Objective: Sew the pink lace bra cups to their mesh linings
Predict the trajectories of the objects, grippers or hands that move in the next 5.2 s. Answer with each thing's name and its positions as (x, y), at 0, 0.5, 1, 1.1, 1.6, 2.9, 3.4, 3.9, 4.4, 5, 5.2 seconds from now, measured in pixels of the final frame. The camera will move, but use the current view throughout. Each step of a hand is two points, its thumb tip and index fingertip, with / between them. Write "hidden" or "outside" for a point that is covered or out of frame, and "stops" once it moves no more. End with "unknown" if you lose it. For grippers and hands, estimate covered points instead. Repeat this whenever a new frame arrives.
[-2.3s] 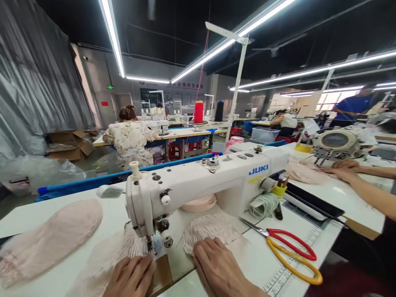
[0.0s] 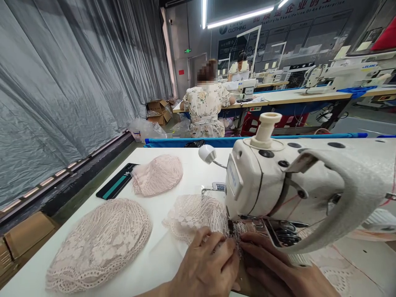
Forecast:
left hand: (251, 279)/(237, 251) (236, 257)/(235, 254) (237, 258)/(239, 252) (238, 258)/(240, 252) (239, 261)/(241, 253) (249, 277)/(237, 251) (252, 278)/(235, 245) (252, 276)/(239, 250) (242, 263)/(236, 252) (251, 274)/(237, 252) (252, 273)/(238, 251)

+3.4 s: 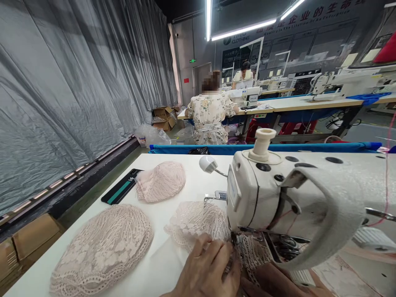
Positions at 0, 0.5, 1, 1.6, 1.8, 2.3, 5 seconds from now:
left hand: (255, 295)/(238, 259) (253, 293)/(241, 264) (244, 278)/(239, 266) (254, 291)/(240, 265) (254, 290)/(240, 265) (244, 274)/(242, 264) (241, 271)/(241, 267)

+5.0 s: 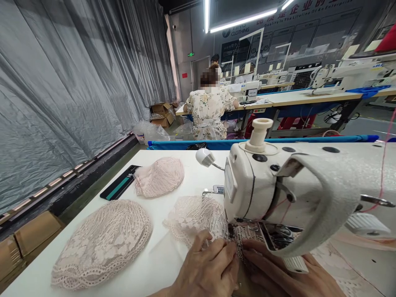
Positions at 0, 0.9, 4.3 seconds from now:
pink lace bra cup with mesh lining: (204, 224) (204, 227) (243, 275)
left hand: (237, 260)/(238, 256) (244, 276)/(240, 257) (230, 275)/(228, 289)
right hand: (259, 264)/(245, 253) (261, 269)/(244, 251) (257, 281)/(243, 246)

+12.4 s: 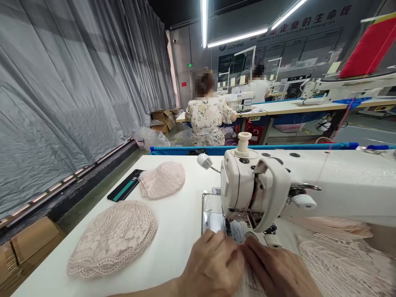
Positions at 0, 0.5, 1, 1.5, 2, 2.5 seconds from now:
pink lace bra cup with mesh lining: (247, 279) (248, 270) (235, 262) (229, 254) (231, 235) (234, 250)
left hand: (237, 254)/(237, 258) (241, 257)/(241, 256) (229, 256)/(225, 239) (219, 231)/(217, 222) unknown
right hand: (245, 247)/(248, 260) (262, 252)/(249, 253) (249, 262)/(235, 238) (236, 251)/(234, 228) (227, 257)/(240, 265) (235, 276)/(245, 283)

